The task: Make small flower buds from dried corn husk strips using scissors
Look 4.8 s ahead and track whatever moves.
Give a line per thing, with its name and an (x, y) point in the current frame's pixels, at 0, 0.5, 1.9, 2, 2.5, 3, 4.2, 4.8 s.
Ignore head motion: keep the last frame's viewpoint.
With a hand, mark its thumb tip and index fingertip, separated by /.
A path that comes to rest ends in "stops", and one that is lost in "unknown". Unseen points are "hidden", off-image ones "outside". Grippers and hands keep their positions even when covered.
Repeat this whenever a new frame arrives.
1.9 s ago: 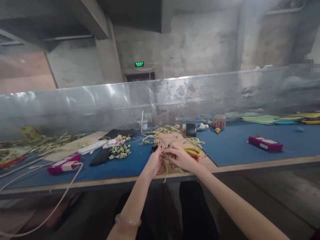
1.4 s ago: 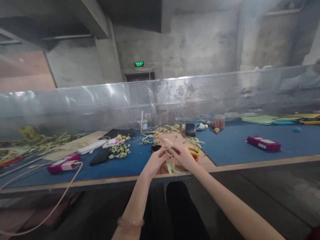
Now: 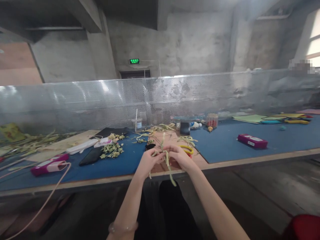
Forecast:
left hand: (165, 154)/(163, 156) (162, 153)/(161, 154) (162, 152)/(162, 149) (162, 153)/(163, 149) (162, 153)/(163, 148) (159, 147)/(161, 146) (161, 152)/(161, 152) (167, 151)/(164, 157)
right hand: (165, 155)/(164, 151) (163, 153)/(159, 154) (161, 157)/(162, 156) (161, 156)/(157, 151) (162, 155)/(161, 142) (164, 155)/(160, 144) (166, 150)/(162, 137) (167, 147)/(165, 134)

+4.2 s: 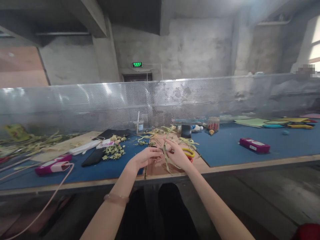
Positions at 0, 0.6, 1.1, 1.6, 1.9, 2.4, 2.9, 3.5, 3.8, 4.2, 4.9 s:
left hand: (163, 154)/(163, 154) (169, 153)/(165, 159) (165, 149)/(166, 150) (164, 149)/(164, 148) (163, 148)/(159, 140) (163, 150)/(163, 144) (165, 149)/(166, 145) (165, 150)/(165, 146) stops
right hand: (168, 152)/(163, 139) (168, 149)/(166, 137) (166, 148)/(166, 137) (167, 155)/(165, 137) (162, 157)/(165, 136) (166, 160)/(163, 138) (164, 154)/(167, 136) (166, 150)/(167, 147) (165, 151)/(165, 148) (165, 150)/(166, 141) (164, 152)/(172, 133)

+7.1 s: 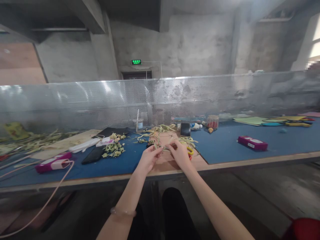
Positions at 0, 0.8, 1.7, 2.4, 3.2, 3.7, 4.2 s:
woven corn husk strip bud: (160, 147) (161, 148) (166, 150) stops
left hand: (163, 148)/(162, 146) (163, 149)/(162, 146) (170, 156)/(170, 147) (171, 157)/(168, 142) stops
right hand: (168, 145)/(168, 147) (169, 146)/(166, 141) (173, 143)/(172, 138) (170, 144)/(169, 139) (174, 143)/(170, 146) (172, 149)/(168, 149) (170, 151)/(170, 153)

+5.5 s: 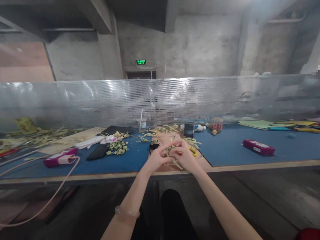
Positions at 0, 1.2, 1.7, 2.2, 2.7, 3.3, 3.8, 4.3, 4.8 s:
woven corn husk strip bud: (169, 152) (170, 151) (169, 152) (169, 152) (166, 146) (160, 144) (157, 137) stops
left hand: (175, 160)/(174, 143) (175, 159)/(174, 144) (167, 149)/(174, 145) (168, 149)/(170, 141) (160, 144)/(161, 142) (153, 139)/(157, 137) (149, 137)/(152, 131) (149, 139)/(153, 135) (148, 141)/(152, 135)
right hand: (171, 153)/(170, 156) (172, 153)/(173, 140) (171, 153)/(169, 142) (172, 152)/(170, 138) (174, 147)/(170, 134) (170, 143)/(165, 131) (171, 139)/(163, 126) (172, 140)/(166, 125) (172, 140)/(165, 128)

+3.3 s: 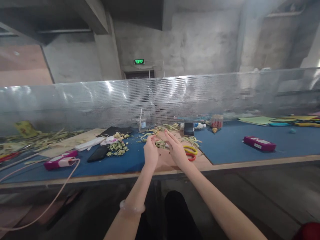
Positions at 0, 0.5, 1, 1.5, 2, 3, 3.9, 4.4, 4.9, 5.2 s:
woven corn husk strip bud: (159, 143) (157, 137) (156, 137) (155, 138) (155, 139) (156, 138) (160, 140) stops
left hand: (153, 139)/(156, 136) (149, 137)/(152, 131) (149, 139)/(153, 134) (148, 141)/(151, 135) (146, 137)/(149, 135) (147, 135)/(149, 133) (157, 139)/(157, 140) (156, 137)/(155, 140) (149, 136)/(150, 137) (155, 136)/(155, 136)

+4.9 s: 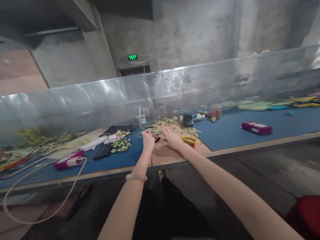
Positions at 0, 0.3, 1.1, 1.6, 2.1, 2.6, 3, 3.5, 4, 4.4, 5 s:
left hand: (150, 130)/(150, 132) (155, 130)/(155, 131) (161, 134)/(157, 127) (162, 137)/(161, 127) (161, 134)/(161, 127) (157, 130)/(159, 131) (154, 130)/(155, 131) (159, 129)/(163, 131) (161, 131)/(165, 132) (162, 132)/(164, 132) (164, 134)/(165, 135)
right hand: (169, 139)/(161, 125) (170, 138)/(162, 124) (163, 135)/(163, 123) (164, 134)/(164, 124) (164, 134)/(162, 126) (166, 136)/(159, 127) (166, 138)/(159, 126) (166, 137)/(159, 127) (162, 130)/(159, 127) stops

